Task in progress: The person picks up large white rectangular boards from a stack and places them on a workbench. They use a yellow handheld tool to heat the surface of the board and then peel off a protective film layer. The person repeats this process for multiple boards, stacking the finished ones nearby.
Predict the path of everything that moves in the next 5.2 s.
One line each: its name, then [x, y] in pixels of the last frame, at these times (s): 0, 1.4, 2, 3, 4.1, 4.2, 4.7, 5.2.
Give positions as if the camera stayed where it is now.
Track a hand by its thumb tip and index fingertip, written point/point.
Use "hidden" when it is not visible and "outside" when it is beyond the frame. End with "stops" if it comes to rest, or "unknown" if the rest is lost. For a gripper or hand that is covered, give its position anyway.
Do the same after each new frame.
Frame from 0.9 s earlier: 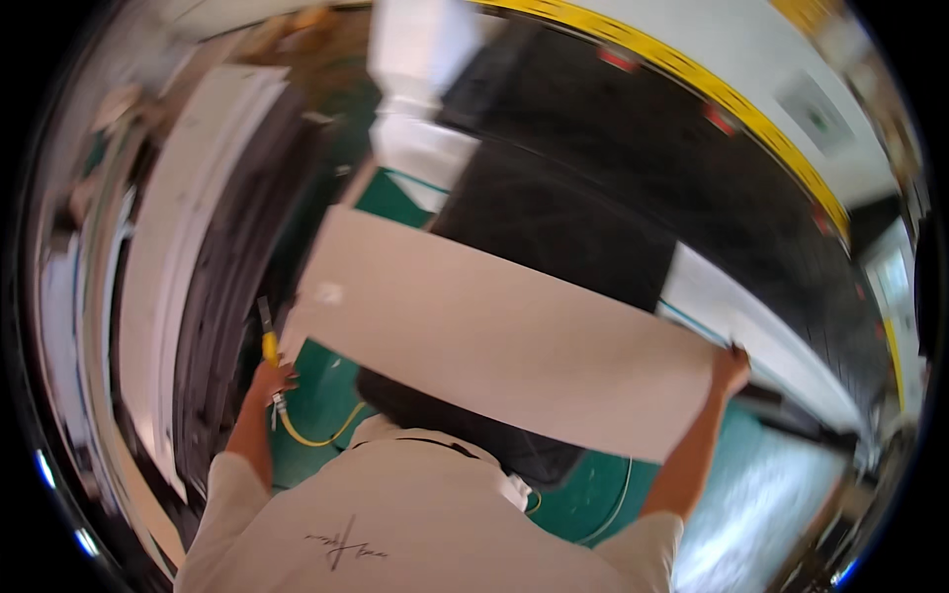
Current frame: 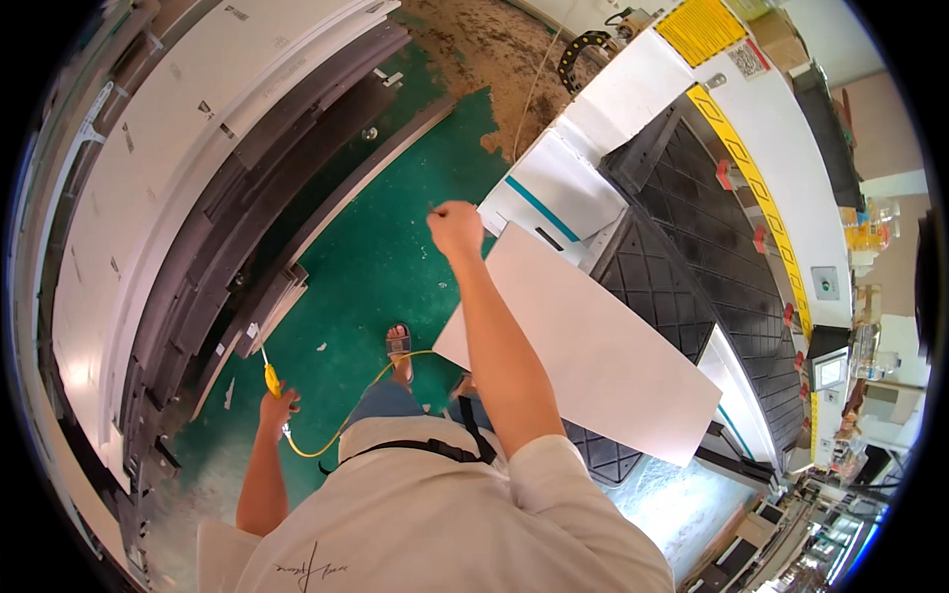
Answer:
yellow air blow gun with hose: [271, 380] [410, 507] [430, 509] [495, 532] [571, 513] [562, 519] [573, 521] [645, 448]
small dark scraper blade: [434, 212] hidden [425, 354] [596, 433] [715, 371] [721, 367] [714, 382] [678, 437]
left hand: [293, 391]/[286, 382] [429, 509]/[421, 505] [448, 507]/[439, 504] [513, 531]/[506, 527] [584, 514]/[576, 508] [577, 519]/[567, 515] [585, 520]/[574, 517] [659, 447]/[648, 454]
right hand: [439, 215]/[441, 214] [418, 404]/[416, 405] [443, 343]/[433, 349] [614, 422]/[603, 429] [714, 386]/[712, 387] [723, 370]/[723, 369] [717, 384]/[715, 384] [685, 440]/[681, 437]

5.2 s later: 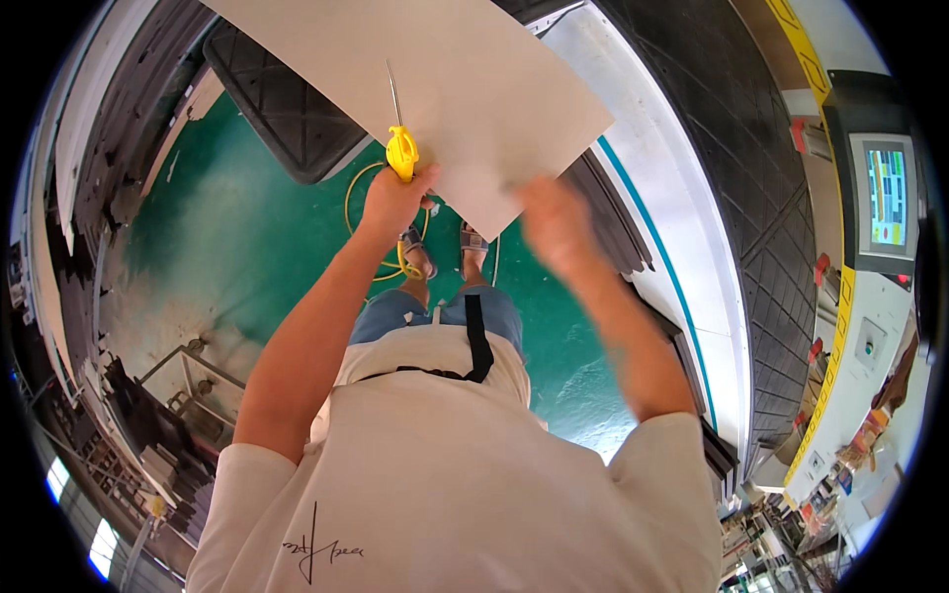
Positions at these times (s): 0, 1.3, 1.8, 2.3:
yellow air blow gun with hose: [402, 153] [374, 200] [360, 106] [321, 82]
left hand: [438, 168]/[426, 188] [375, 217]/[368, 193] [385, 101]/[411, 125] [301, 94]/[313, 125]

